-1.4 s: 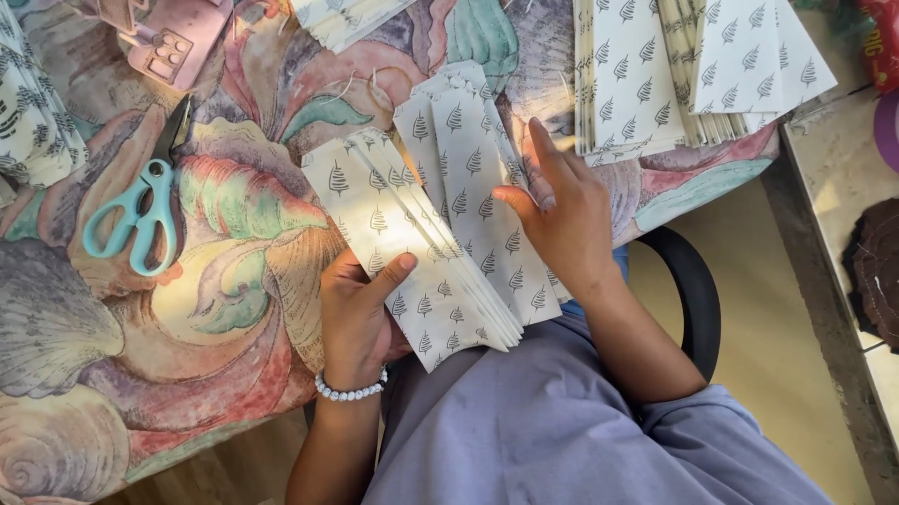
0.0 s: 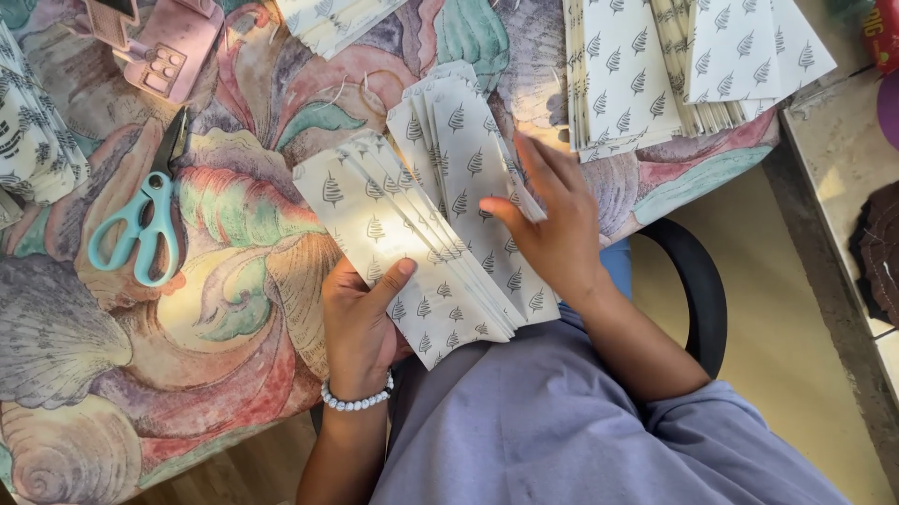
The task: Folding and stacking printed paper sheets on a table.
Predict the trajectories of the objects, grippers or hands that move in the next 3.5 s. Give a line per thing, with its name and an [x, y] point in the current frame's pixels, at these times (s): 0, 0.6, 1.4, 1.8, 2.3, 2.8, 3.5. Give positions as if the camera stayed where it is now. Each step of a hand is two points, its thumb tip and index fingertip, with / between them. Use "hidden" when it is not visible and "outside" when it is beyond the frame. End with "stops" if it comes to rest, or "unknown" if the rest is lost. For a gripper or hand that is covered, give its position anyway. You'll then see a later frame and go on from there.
fanned bunch of white leaf-print paper sleeves: [403, 250] [401, 255] [406, 254] [399, 255] [391, 254] [389, 276] [464, 204]
stack of white leaf-print paper sleeves: [471, 189] [471, 189] [471, 189] [471, 189] [471, 189] [471, 189] [472, 225]
left hand: [415, 259]/[400, 247] [416, 261]/[400, 249] [419, 261]/[399, 248] [414, 257]/[394, 246] [409, 253]/[395, 247] [404, 252]/[386, 252] [464, 229]/[401, 182]
right hand: [483, 208]/[514, 142] [501, 196]/[516, 152] [491, 195]/[517, 140] [484, 198]/[496, 142] [498, 194]/[512, 145] [497, 205]/[514, 163] [466, 206]/[483, 155]

